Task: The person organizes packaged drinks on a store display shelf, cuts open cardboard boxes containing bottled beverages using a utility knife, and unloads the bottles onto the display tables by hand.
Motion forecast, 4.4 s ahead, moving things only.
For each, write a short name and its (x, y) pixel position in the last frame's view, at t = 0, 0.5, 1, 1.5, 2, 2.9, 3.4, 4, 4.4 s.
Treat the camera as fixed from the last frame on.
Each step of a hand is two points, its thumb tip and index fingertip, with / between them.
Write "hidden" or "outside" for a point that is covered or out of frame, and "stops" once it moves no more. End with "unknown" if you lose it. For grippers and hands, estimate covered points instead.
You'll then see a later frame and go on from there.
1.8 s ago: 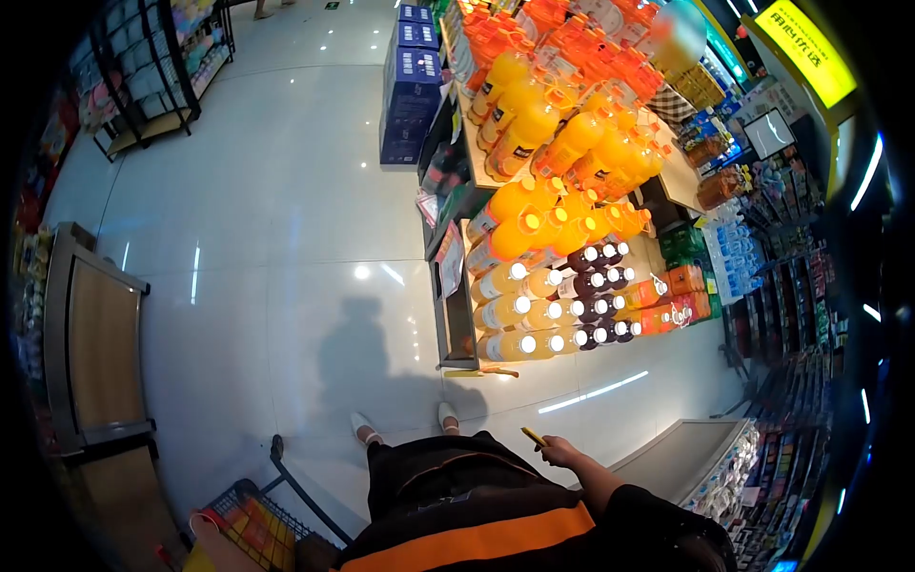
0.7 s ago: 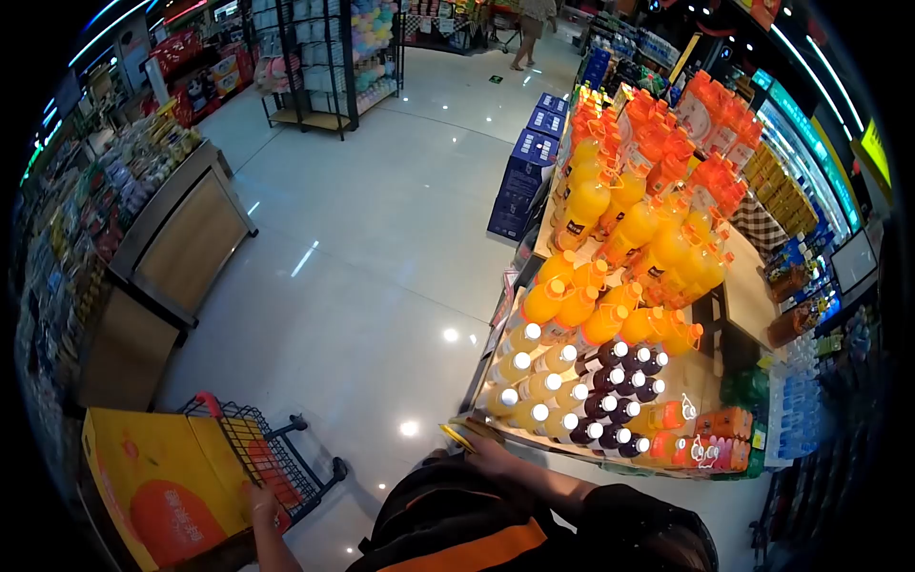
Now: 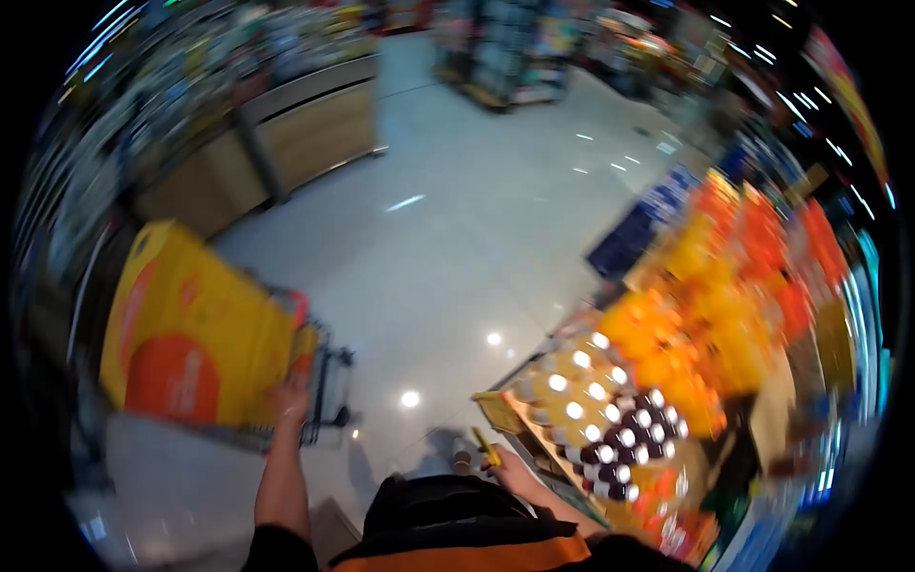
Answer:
yellow utility knife: (486, 448) (389, 388) (343, 338) (221, 308) (215, 294) (166, 378) (189, 225) (162, 227) (145, 229)
wire shopping cart with red trim: (265, 357) (223, 376) (210, 370) (196, 368) stops
yellow and orange juice carton: (193, 332) (193, 332) (193, 332) (186, 412) (195, 421) (200, 381) (206, 387) (234, 353) (247, 342)
left hand: (303, 380)/(293, 377) (314, 451)/(289, 437) (326, 473)/(309, 471) (234, 457)/(205, 444) (134, 487)/(112, 489) (133, 490)/(118, 484) (136, 496)/(130, 485) (169, 487)/(175, 470) (203, 496)/(206, 491)
right hand: (490, 468)/(483, 455) (407, 412)/(386, 396) (344, 346)/(348, 360) (206, 321)/(221, 331) (205, 305)/(213, 313) (184, 375)/(143, 355) (186, 282)/(186, 278) (199, 317)/(201, 328) (160, 258)/(170, 263)

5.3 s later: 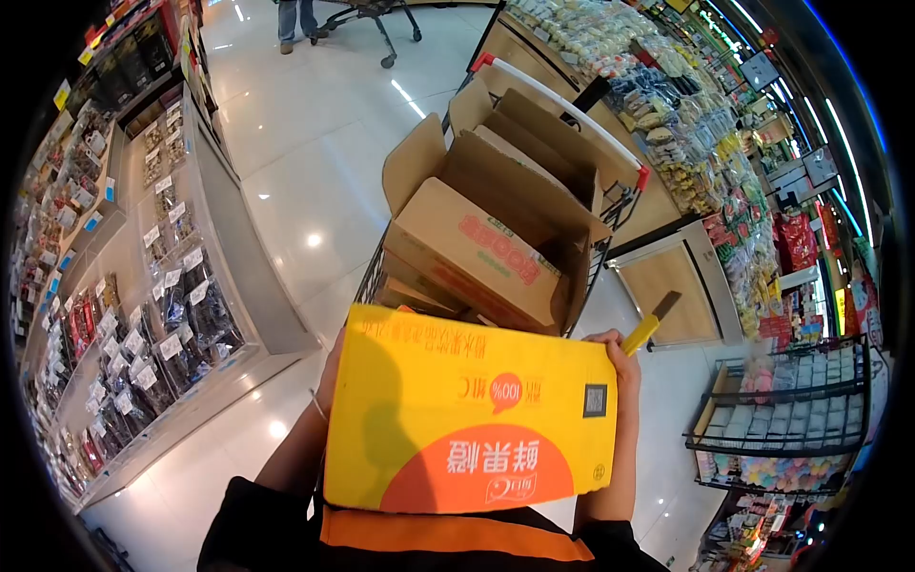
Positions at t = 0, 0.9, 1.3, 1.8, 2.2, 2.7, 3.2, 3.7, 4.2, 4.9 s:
yellow utility knife: (643, 330) (660, 409) (668, 430) (689, 419) (675, 426) (586, 379) (627, 379) (680, 377) (590, 344) (584, 378)
yellow and orange juice carton: (472, 415) (467, 427) (476, 432) (523, 422) (502, 432) (446, 370) (502, 352) (532, 368) (516, 380) (511, 393)
left hand: (390, 359)/(396, 343) (349, 373)/(384, 381) (361, 361)/(389, 375) (390, 351)/(402, 364) (343, 341)/(346, 348) (352, 322)/(307, 299) (469, 325)/(482, 254) (503, 268)/(497, 255) (512, 269)/(487, 266) (480, 308)/(466, 299)
right hand: (616, 337)/(600, 343) (626, 409)/(609, 397) (638, 430)/(623, 410) (668, 419)/(651, 414) (656, 416)/(639, 410) (570, 367)/(554, 361) (576, 374)/(562, 368) (653, 353)/(645, 339) (612, 354)/(614, 336) (600, 378)/(605, 361)

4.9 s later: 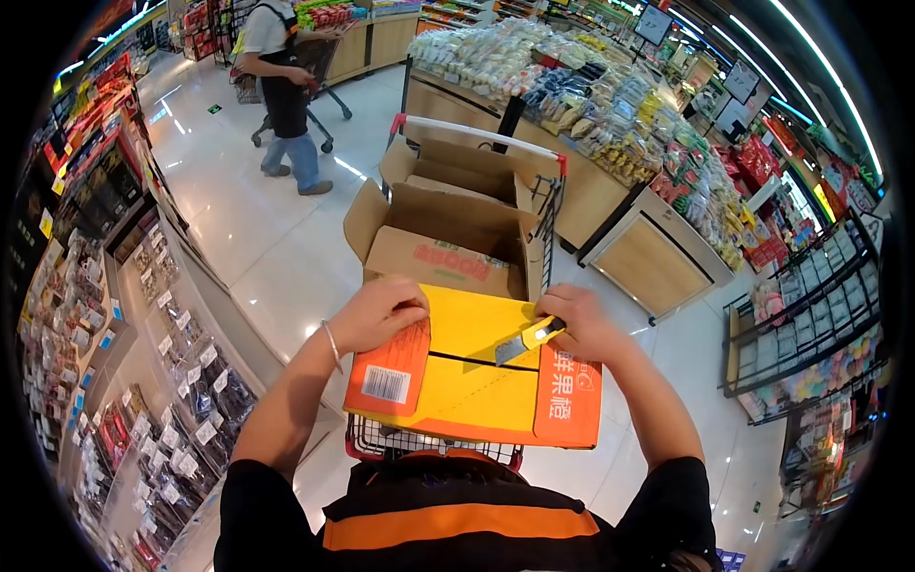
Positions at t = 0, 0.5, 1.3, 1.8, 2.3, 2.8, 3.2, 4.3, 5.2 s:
yellow utility knife: (533, 337) (513, 334) (610, 330) (559, 297) (648, 363) (642, 407) (528, 512) hidden hidden
yellow and orange juice carton: (475, 365) (484, 364) (494, 360) (485, 358) (492, 359) (486, 352) (493, 363) (487, 382) (451, 353)
left hand: (426, 306)/(417, 305) (444, 289)/(422, 297) (439, 299)/(413, 301) (434, 284)/(436, 268) (426, 260)/(430, 242) (442, 291)/(434, 282) (440, 302)/(441, 276) (414, 370)/(426, 346) (429, 316)/(422, 306)
right hand: (547, 333)/(545, 318) (537, 324)/(542, 308) (586, 300)/(604, 317) (560, 304)/(565, 294) (625, 317)/(622, 339) (658, 407)/(621, 411) (517, 528)/(513, 517) (561, 521)/(567, 504) (583, 315)/(590, 324)

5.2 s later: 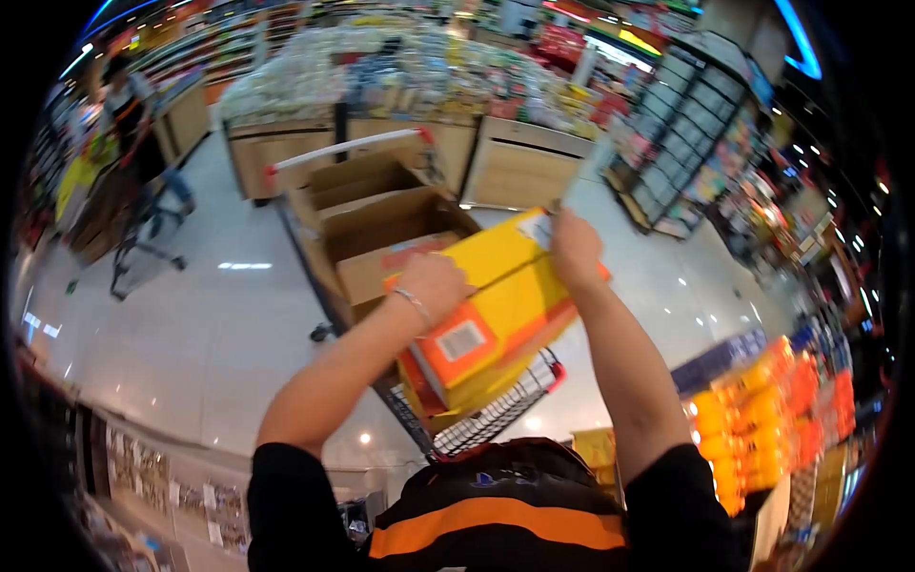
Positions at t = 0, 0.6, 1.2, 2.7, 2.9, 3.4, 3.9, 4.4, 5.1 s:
yellow and orange juice carton: (493, 307) (498, 300) (501, 289) (504, 299) (505, 299) (505, 291) (510, 279) (519, 289) (530, 324)
cardboard flap piece: (579, 257) (592, 242) (599, 227) (489, 273) (484, 268) (476, 272) (469, 290) (510, 256) (526, 278)
left hand: (464, 290)/(448, 290) (434, 306)/(434, 302) (460, 285)/(443, 278) (441, 289)/(435, 295) (440, 289)/(434, 297) (422, 280)/(419, 289) (403, 285)/(410, 293) (450, 360)/(441, 340) (452, 398)/(457, 388)
right hand: (559, 219)/(563, 224) (607, 224)/(605, 234) (613, 203)/(598, 200) (456, 315)/(476, 300) (449, 305)/(466, 297) (458, 312)/(475, 307) (491, 325)/(474, 281) (527, 292)/(513, 237) (551, 321)/(534, 259)

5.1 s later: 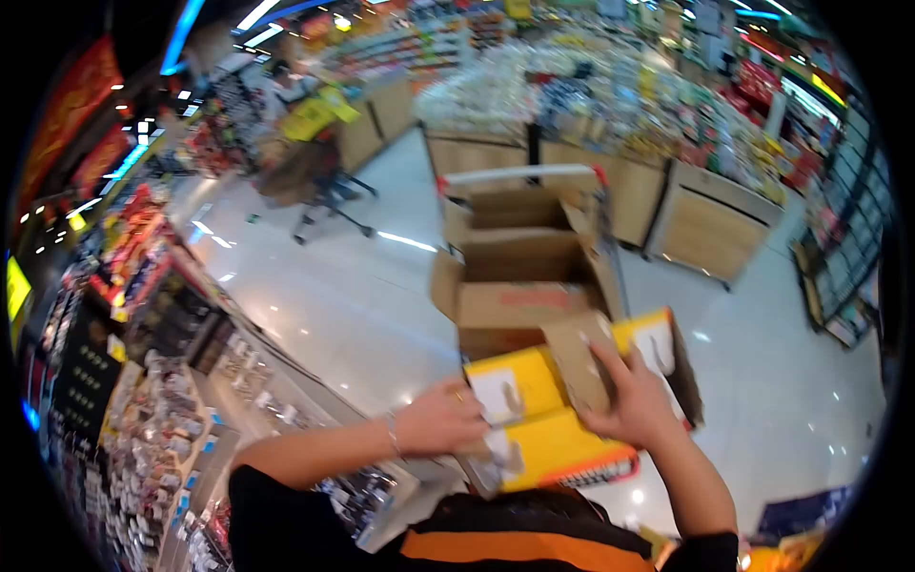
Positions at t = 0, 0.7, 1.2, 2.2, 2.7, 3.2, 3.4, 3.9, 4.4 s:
wire shopping cart with red trim: (532, 315) (532, 315) (532, 315) (532, 315) (532, 315) (532, 315) (532, 315) (532, 315) (538, 420)
yellow and orange juice carton: (565, 408) (555, 401) (566, 393) (556, 382) (580, 385) (564, 404) (546, 394) (583, 431) (573, 403)
cardboard flap piece: (582, 360) (606, 433) (630, 434) hidden hidden hidden hidden hidden hidden
large orange juice bottle: hidden (557, 402) (557, 402) (554, 398) (592, 390) (648, 524) (714, 564) hidden hidden
left hand: (461, 435)/(469, 430) (471, 418)/(457, 368) (530, 326)/(542, 287) (547, 323)/(562, 294) (572, 420)/(563, 341) (560, 462)/(507, 393) (548, 464)/(517, 402) (534, 448)/(517, 407) (564, 393)/(557, 342)
right hand: (588, 414)/(599, 344) (620, 483)/(626, 422) (650, 447)/(654, 399) (638, 361)/(651, 352) (657, 339)/(662, 350) (800, 455)/(788, 455) unknown

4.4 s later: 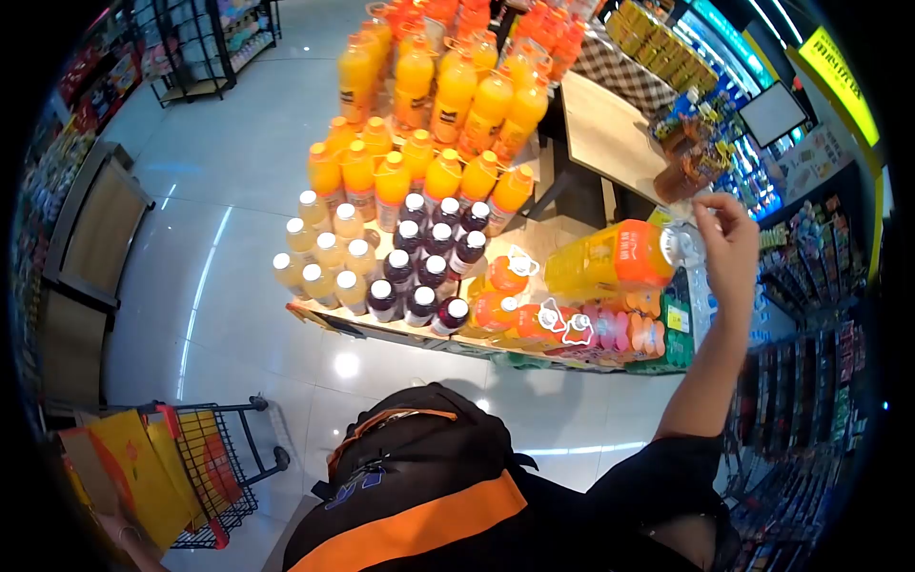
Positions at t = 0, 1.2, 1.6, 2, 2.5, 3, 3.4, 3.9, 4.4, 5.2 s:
wire shopping cart with red trim: (186, 472) (166, 473) (175, 465) (194, 477) (182, 487) (203, 512) (225, 535) outside stops
yellow and orange juice carton: (126, 479) (120, 487) (120, 487) (120, 487) (120, 487) (120, 487) (120, 487) (218, 487) (213, 483) (231, 505)
large orange juice bottle: (618, 262) (563, 304) (548, 291) (546, 289) (515, 281) hidden hidden hidden hidden (600, 340)
large orange juice bottle: (91, 500) (91, 500) (91, 500) (91, 500) (91, 500) (91, 500) (198, 482) (200, 468) (173, 435) (687, 256)
left hand: (112, 497)/(91, 501) (192, 477)/(176, 480) (201, 474)/(195, 476) (215, 481)/(214, 491) (279, 495)/(285, 506) unknown
right hand: (697, 205)/(694, 206) (568, 276)/(564, 265) (566, 284)/(569, 273) (544, 280)/(550, 260) (515, 271)/(513, 255) unknown

